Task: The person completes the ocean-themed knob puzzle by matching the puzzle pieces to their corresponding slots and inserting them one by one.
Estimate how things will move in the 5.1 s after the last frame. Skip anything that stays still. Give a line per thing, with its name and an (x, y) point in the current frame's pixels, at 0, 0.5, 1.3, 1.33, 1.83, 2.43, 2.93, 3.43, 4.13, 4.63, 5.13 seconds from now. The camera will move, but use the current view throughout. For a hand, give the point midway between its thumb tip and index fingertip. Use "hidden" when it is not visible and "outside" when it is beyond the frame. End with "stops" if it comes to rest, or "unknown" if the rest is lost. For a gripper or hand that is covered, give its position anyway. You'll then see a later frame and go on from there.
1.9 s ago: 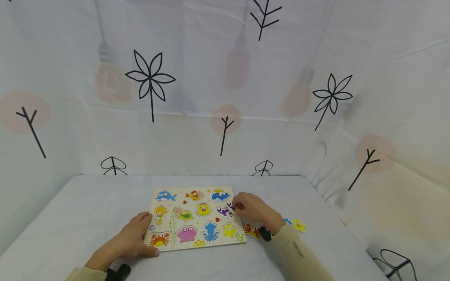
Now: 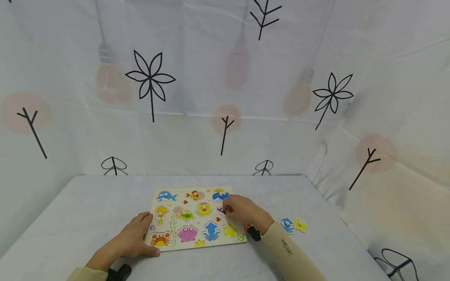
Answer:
orange crab puzzle piece: (248, 229) (248, 229) (248, 229) (248, 229) (248, 229) (248, 229) (251, 230) (250, 230) (250, 229) (242, 226) (225, 223)
right hand: (230, 215) (230, 215) (233, 213) (234, 213) (241, 214) (252, 225) (255, 231) (256, 233) (256, 230) (249, 228) (231, 226)

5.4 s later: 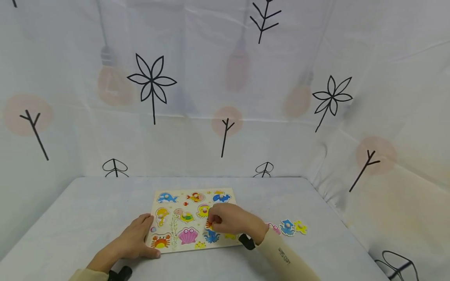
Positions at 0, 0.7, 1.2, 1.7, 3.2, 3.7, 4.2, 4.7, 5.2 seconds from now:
orange crab puzzle piece: (210, 225) (184, 230) (166, 237) (158, 241) stops
right hand: (217, 228) (190, 231) (174, 237) (164, 243) (173, 240) (205, 237) (237, 229) (262, 223) (273, 221)

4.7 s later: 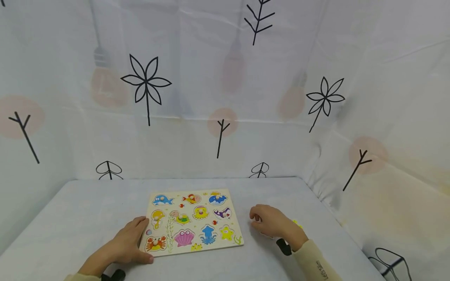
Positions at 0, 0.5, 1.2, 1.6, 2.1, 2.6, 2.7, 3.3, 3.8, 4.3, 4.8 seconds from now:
pink shell puzzle piece: (267, 230) (267, 230) (267, 231) (266, 231) (257, 229) (239, 225) (234, 225) (208, 226) (189, 234) (182, 238) (181, 239)
right hand: (258, 223) (269, 221) (272, 230) (272, 230) (262, 228) (244, 226) (239, 225) (212, 228) (195, 234) (187, 239) (186, 240)

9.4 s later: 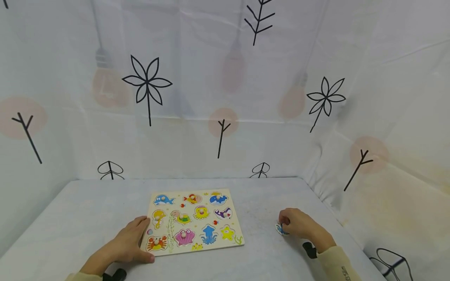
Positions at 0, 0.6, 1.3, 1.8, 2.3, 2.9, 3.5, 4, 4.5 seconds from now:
blue squid puzzle piece: (281, 229) (272, 228) (250, 225) (239, 224) (225, 226) (211, 234) (207, 237) stops
right hand: (290, 227) (282, 226) (258, 224) (247, 222) (233, 224) (218, 231) (213, 235) stops

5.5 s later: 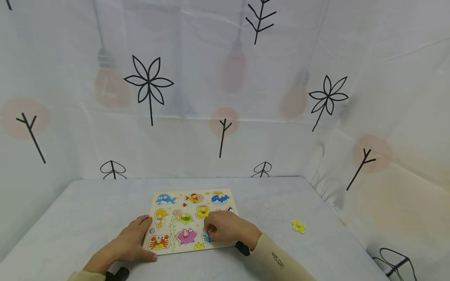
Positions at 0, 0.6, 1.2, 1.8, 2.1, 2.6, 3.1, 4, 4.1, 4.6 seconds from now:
yellow starfish puzzle piece: (298, 226) (298, 226) hidden hidden hidden hidden (296, 226) (287, 224) (283, 223) (269, 225)
right hand: (214, 236) (226, 229) (265, 224) (291, 221) (297, 221) (302, 226) (304, 228) (296, 224) (293, 223) (278, 224)

